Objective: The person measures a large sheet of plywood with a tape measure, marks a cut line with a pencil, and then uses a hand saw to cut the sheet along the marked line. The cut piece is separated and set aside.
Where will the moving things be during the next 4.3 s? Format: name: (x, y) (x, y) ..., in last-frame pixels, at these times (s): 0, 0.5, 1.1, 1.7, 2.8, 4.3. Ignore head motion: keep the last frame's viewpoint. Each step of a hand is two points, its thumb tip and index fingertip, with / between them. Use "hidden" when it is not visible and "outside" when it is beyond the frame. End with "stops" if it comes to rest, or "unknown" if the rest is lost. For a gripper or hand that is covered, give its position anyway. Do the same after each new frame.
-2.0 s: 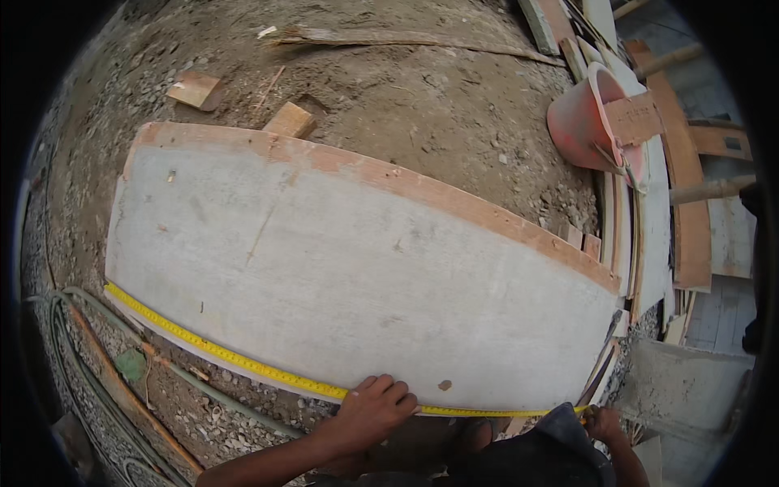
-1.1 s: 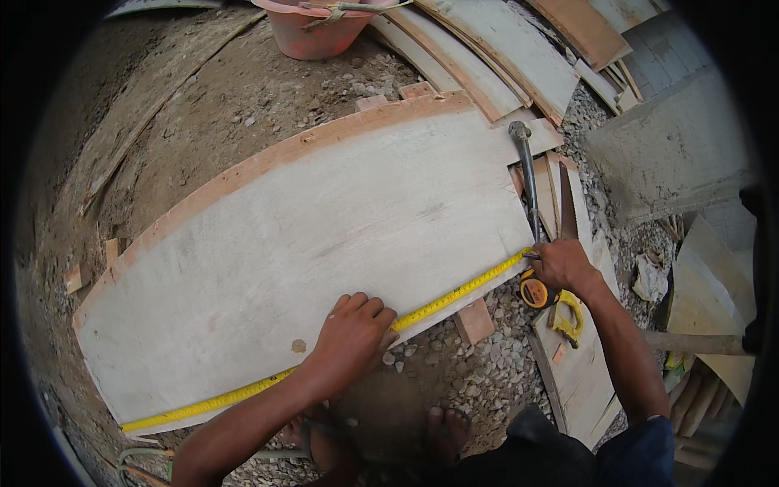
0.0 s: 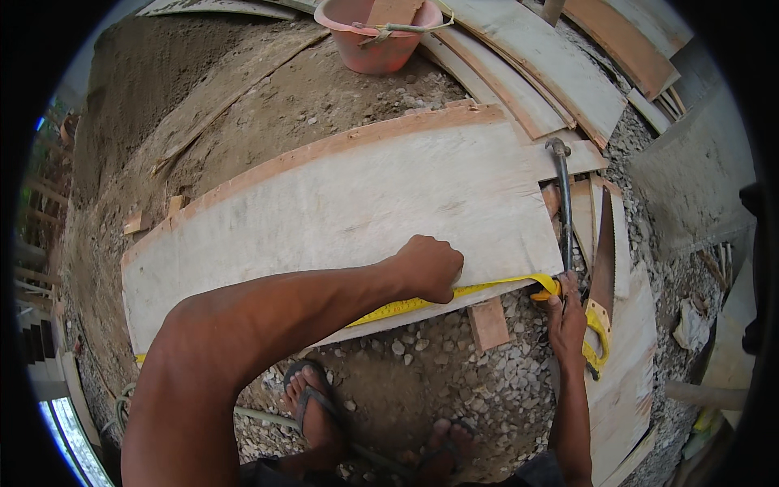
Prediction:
black pencil: (560, 287) (476, 332) (459, 326) (459, 323) (461, 318) (469, 314)
left hand: (435, 287)/(434, 283) (441, 287)/(443, 280) (446, 291)/(448, 280) (448, 300)/(448, 282) (446, 293)/(448, 281) (448, 288)/(455, 276)
right hand: (551, 295)/(566, 281) (450, 327)/(455, 321) (438, 318)/(446, 312) (439, 315)/(446, 311) (440, 311)/(445, 313) (441, 306)/(446, 307)

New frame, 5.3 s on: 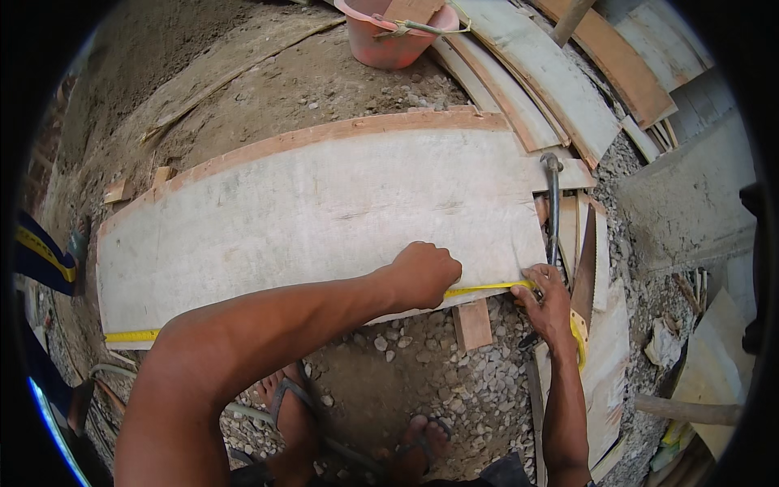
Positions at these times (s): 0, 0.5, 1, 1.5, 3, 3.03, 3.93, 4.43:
large whitish plywood sheet: (335, 217) (335, 217) (335, 217) (335, 217) (343, 229) (340, 227) (324, 239) (324, 239)
yellow tape measure with orange and black case: (536, 296) (534, 298) (497, 361) (490, 357) (499, 415) stops
hand saw with yellow handle: (584, 282) (584, 282) (584, 282) (584, 282) (586, 294) (585, 292) (394, 267) (383, 272)
left hand: (434, 288)/(436, 285) (430, 304)/(428, 296) (294, 410)/(287, 391) (264, 402)/(262, 395) (317, 366)/(332, 352) (317, 363)/(330, 348) (330, 121)/(323, 117) (367, 129)/(356, 110)
right hand: (518, 288)/(530, 271) (530, 297)/(533, 287) (500, 364)/(503, 352) (482, 375)/(504, 336) (543, 364)/(569, 355) (541, 364)/(567, 355) (456, 381)/(424, 373) (432, 361)/(427, 354)

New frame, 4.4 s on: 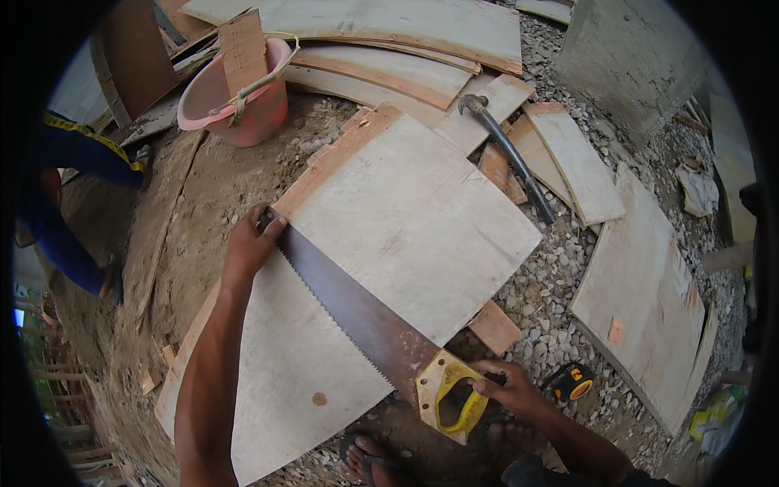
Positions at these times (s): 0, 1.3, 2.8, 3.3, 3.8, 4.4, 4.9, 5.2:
black pencil: hidden hidden (467, 272) (307, 178) (293, 173) (302, 184) (357, 242) (366, 256)
hand saw with yellow handle: (380, 331) (358, 324) (379, 329) (379, 325) (376, 320) (381, 321) stops
left hand: (280, 218)/(263, 204) (289, 223)/(273, 206) (335, 294)/(299, 242) (339, 295)/(304, 240) (341, 294)/(304, 239) (340, 292)/(305, 238) (336, 290)/(303, 237) (335, 286)/(302, 237)
right hand: (470, 385)/(468, 372) (439, 382)/(437, 363) (466, 235)/(445, 258) (294, 185)/(300, 186) (286, 185)/(302, 184) (298, 195)/(312, 190) (347, 256)/(362, 256) (352, 266)/(368, 264)

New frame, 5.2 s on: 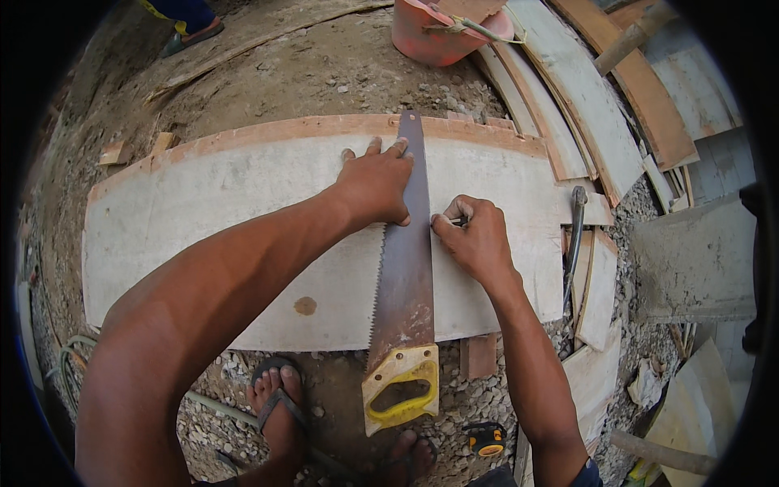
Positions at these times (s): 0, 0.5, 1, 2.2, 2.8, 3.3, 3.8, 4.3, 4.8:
black pencil: (456, 222) (462, 258) (464, 341) (455, 188) (460, 343) (496, 312) (506, 310) (499, 305) (562, 338)
hand saw with yellow handle: (405, 282) (405, 284) hidden (402, 283) (402, 281) (402, 280) (402, 277) (400, 280) (403, 266)
right hand: (439, 219)/(450, 229) (443, 257)/(454, 266) (444, 331)/(455, 341) (436, 188)/(444, 204) (443, 330)/(453, 338) (512, 297)/(507, 307) (520, 299)/(513, 305) (515, 309)/(511, 309) (568, 331)/(567, 331)

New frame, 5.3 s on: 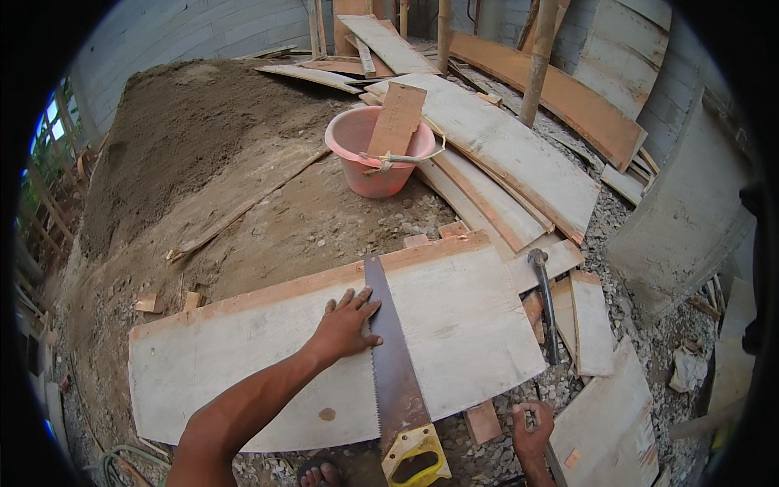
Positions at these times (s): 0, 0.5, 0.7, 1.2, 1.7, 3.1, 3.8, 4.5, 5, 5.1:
large whitish plywood sheet: (337, 359) (336, 351) (352, 350) (386, 351) (362, 338) (373, 343) (293, 309) (333, 375) (323, 343) (316, 340)
hand saw with yellow handle: (397, 375) (440, 362) (494, 352) (454, 382) (444, 354) (375, 347) (410, 351) (445, 401) (406, 357) (399, 356)
left hand: (379, 344)/(377, 303) (334, 274)/(329, 268) (353, 259)/(343, 258) (369, 252)/(350, 264) (372, 243)/(352, 258) (336, 250)/(314, 255) (341, 248)/(328, 252) (333, 249)/(319, 262) (333, 229)/(318, 248) (335, 228)/(320, 248)
right hand: (516, 411)/(524, 408) (500, 455)/(495, 445) (529, 459)/(527, 449) (481, 466)/(489, 451) (472, 460)/(484, 426) (425, 482)/(424, 461) outside outside outside/(443, 481) outside/(440, 480)

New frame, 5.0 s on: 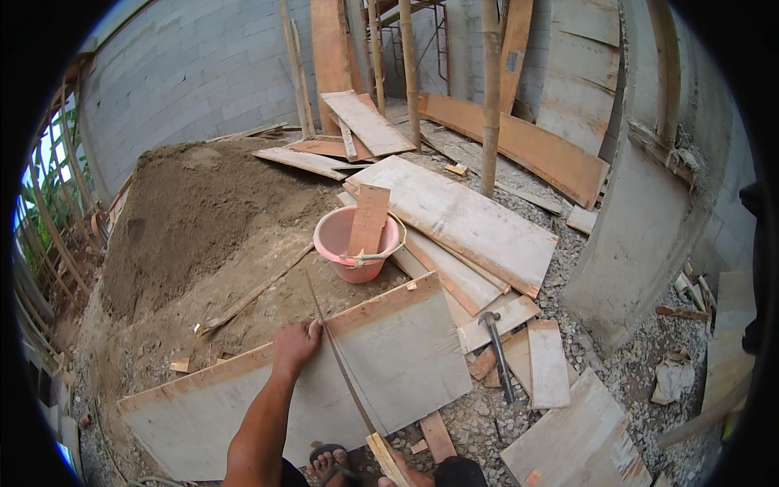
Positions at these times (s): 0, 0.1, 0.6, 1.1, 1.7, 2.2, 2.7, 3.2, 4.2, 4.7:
large whitish plywood sheet: (314, 390) (312, 388) (298, 393) stops
hand saw with yellow handle: (357, 396) (352, 395) (366, 386) (367, 396) (364, 405) (366, 405) (365, 404) (366, 403) (343, 336) (367, 387)
right hand: (381, 484)/(384, 469) (378, 482)/(381, 467) (407, 473)/(406, 448) (408, 485)/(409, 464) (387, 476)/(399, 454) (394, 484)/(401, 461) (391, 483)/(397, 460) (393, 480)/(397, 458) (373, 414)/(378, 392) (394, 447)/(400, 424)

